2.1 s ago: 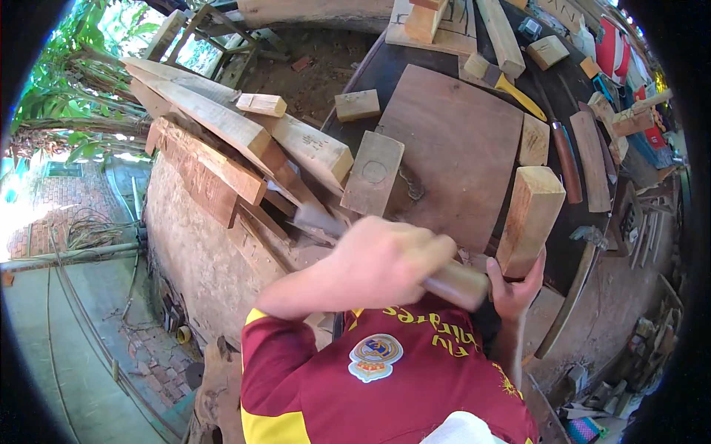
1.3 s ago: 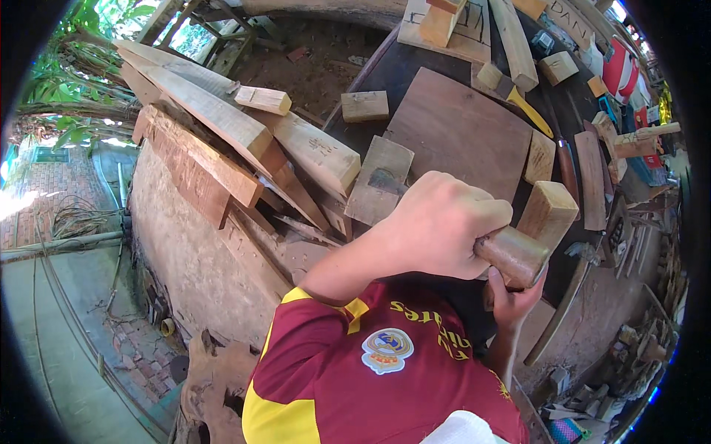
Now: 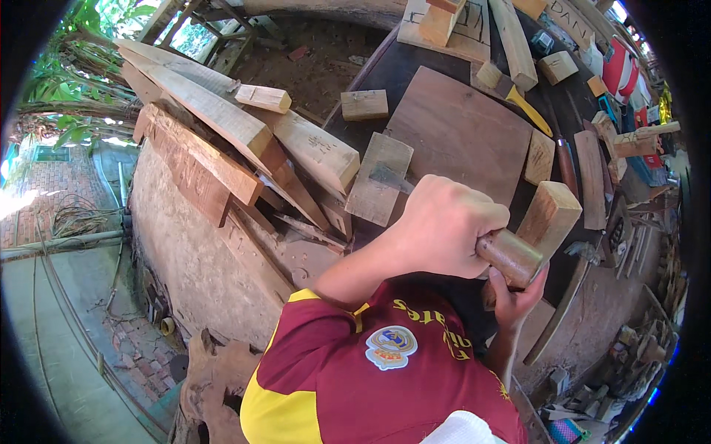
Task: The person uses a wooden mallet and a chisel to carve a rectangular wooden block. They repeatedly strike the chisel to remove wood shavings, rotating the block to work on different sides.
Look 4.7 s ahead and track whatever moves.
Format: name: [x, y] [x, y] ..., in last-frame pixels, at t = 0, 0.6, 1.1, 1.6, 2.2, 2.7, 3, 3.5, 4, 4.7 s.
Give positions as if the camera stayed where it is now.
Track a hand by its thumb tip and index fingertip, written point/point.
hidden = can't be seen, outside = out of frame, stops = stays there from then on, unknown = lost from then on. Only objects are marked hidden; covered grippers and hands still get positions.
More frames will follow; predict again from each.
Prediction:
wooden-handled chisel: [455, 220] [456, 209] [459, 195] [458, 199] [458, 198] [455, 186] [457, 185] [461, 187] [462, 188] [459, 182]
long wooden block mallet: [541, 231] [565, 247] [578, 252] [574, 253] [596, 261] [589, 205] [634, 326] [598, 249] [549, 222] [602, 271]
left hand: [481, 245]/[472, 230] [481, 229]/[473, 212] [487, 215]/[478, 202] [485, 221]/[479, 207] [484, 215]/[473, 200] [484, 204]/[472, 185] [490, 203]/[480, 184] [492, 202]/[482, 188] [495, 198]/[485, 187] [487, 198]/[482, 188]
right hand: [497, 269]/[535, 246] [523, 270]/[566, 247] [537, 273]/[583, 255] [531, 273]/[577, 253] [554, 277]/[599, 265] [563, 252]/[614, 261] [626, 284]/[656, 306] [583, 267]/[619, 267] [538, 262]/[578, 241] [560, 262]/[597, 258]

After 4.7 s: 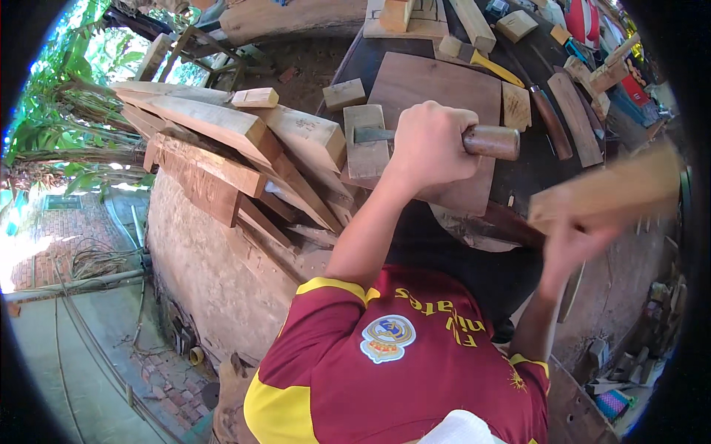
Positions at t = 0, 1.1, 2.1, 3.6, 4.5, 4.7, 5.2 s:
wooden-handled chisel: [437, 139] [446, 204] [280, 207] [424, 184] [431, 170] [429, 170] [409, 217]
long wooden block mallet: [605, 192] [476, 122] [478, 120] [470, 112] [522, 206] [570, 232] [548, 205]
small rectangular wooden block with circle mark: [367, 143] [367, 143] [387, 161] [361, 162] stops
left hand: [467, 147]/[459, 138] [469, 229]/[470, 214] [275, 196]/[271, 207] [455, 206]/[450, 187] [447, 186]/[440, 171] [447, 184]/[440, 171] [432, 229]/[439, 212]
right hand: [561, 196]/[597, 182] [485, 168]/[505, 117] [385, 201]/[402, 121] [497, 153]/[519, 123] [520, 243]/[573, 234] [516, 249]/[570, 247] [496, 243]/[552, 222]

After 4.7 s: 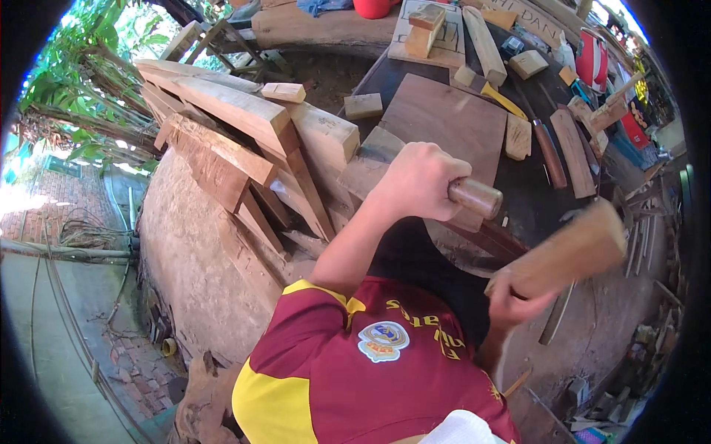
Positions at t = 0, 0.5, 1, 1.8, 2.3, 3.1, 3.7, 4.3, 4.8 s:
wooden-handled chisel: [435, 181] [413, 221] [342, 219] [391, 241] [463, 178] [461, 173] stops
long wooden block mallet: [561, 253] [542, 227] [479, 143] [481, 141] [481, 141] [481, 141] [489, 155] [567, 166] [562, 178]
small rectangular wooden block with circle mark: [372, 163] [372, 163] [372, 163] [390, 165] [389, 165] [389, 174] stops
left hand: [450, 196]/[446, 182] [432, 236]/[441, 219] [378, 213]/[366, 207] [421, 258]/[409, 238] [487, 205]/[488, 175] [486, 190]/[481, 165] [489, 185]/[478, 166] [492, 178]/[483, 166] [494, 180]/[487, 167]
right hand: [509, 268]/[560, 268] [490, 260]/[544, 243] [496, 182]/[505, 143] [414, 199]/[428, 124] [427, 188]/[450, 129] [431, 187]/[444, 136] [512, 188]/[526, 150] [549, 201]/[558, 187] [531, 223]/[552, 198]

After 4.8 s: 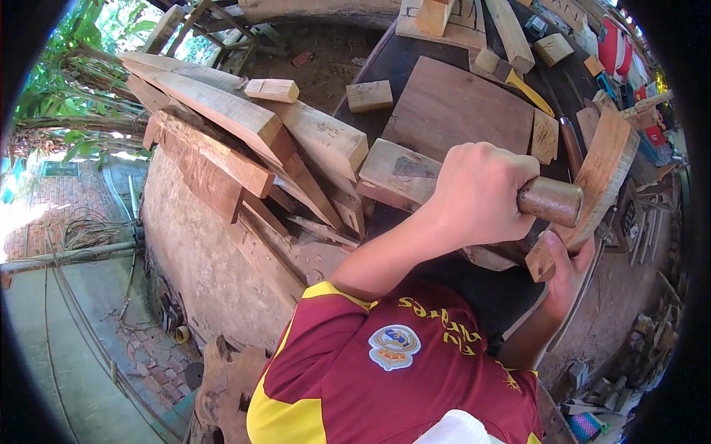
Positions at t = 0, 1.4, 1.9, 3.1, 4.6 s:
wooden-handled chisel: [489, 188] [484, 186] [438, 201] [407, 152] [490, 212]
long wooden block mallet: [587, 191] [580, 203] [522, 193] [508, 174] [514, 157]
left hand: [520, 204]/[515, 190] [517, 202]/[510, 186] [484, 206]/[460, 203] [453, 149]/[427, 140] [512, 234]/[506, 219]
right hand: [549, 236]/[573, 208] [537, 243]/[556, 220] [512, 246]/[548, 209] [511, 211]/[535, 172] [510, 214]/[545, 170]

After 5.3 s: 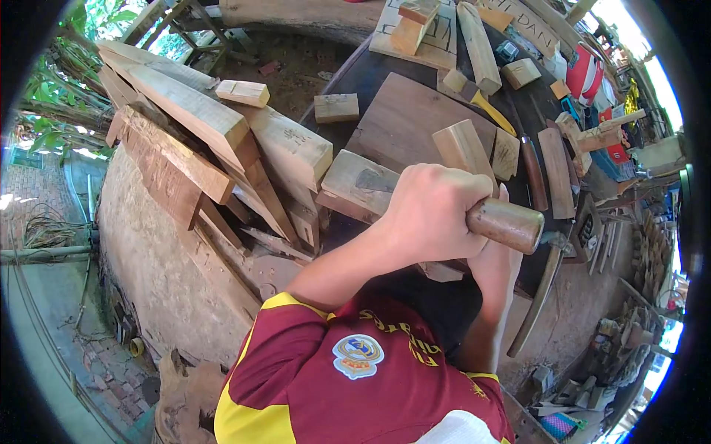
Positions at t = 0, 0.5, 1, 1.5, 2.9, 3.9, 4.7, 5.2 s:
wooden-handled chisel: [450, 208] [451, 200] [448, 188] [448, 183] [450, 192] [446, 191] [428, 229] [325, 204]
long wooden block mallet: [472, 172] [474, 173] [559, 198] [567, 197] [622, 313] [593, 287] [553, 248] [539, 258]
left hand: [472, 222]/[467, 208] [474, 214]/[468, 197] [475, 198]/[464, 185] [477, 192]/[467, 181] [478, 204]/[471, 192] [472, 207]/[468, 196] [437, 239]/[443, 228] [366, 202]/[371, 167]
right hand: [472, 222]/[503, 184] [478, 236]/[498, 193] [522, 239]/[556, 218] [548, 257]/[594, 257] [605, 291]/[628, 312] [535, 272]/[575, 264] [515, 270]/[558, 266] [496, 278]/[537, 271]

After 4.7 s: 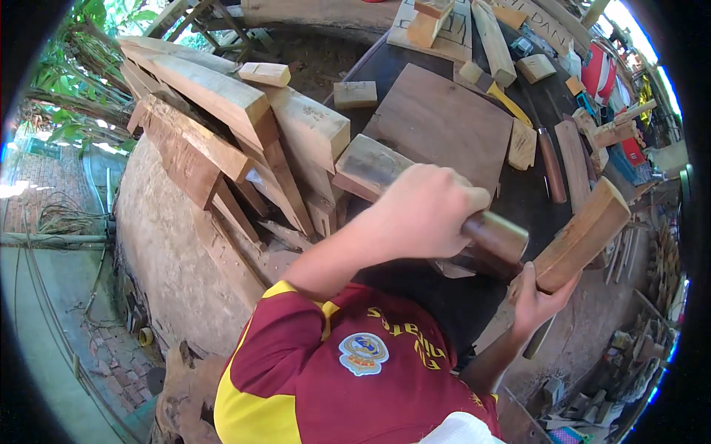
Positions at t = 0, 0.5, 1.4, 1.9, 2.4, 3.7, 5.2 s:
wooden-handled chisel: [444, 211] [340, 185] [347, 185] [491, 214] [457, 120] [447, 105] [463, 196]
long wooden block mallet: [572, 241] [557, 252] [547, 260] [557, 273] [554, 264] [568, 248] [586, 205]
small rectangular wooden block with circle mark: [377, 172] [391, 164] [378, 147] [371, 156] stops
left hand: [453, 222]/[460, 209] [382, 185]/[387, 150] [381, 180]/[369, 165] [511, 241]/[512, 224] [492, 114]/[481, 99] [475, 95]/[463, 88] [488, 216]/[492, 201]
right hand: [534, 264]/[577, 260] [514, 272]/[556, 266] [506, 279]/[544, 273] [514, 287]/[555, 282] [511, 281]/[552, 273] [523, 265]/[564, 256] [544, 236]/[584, 221]

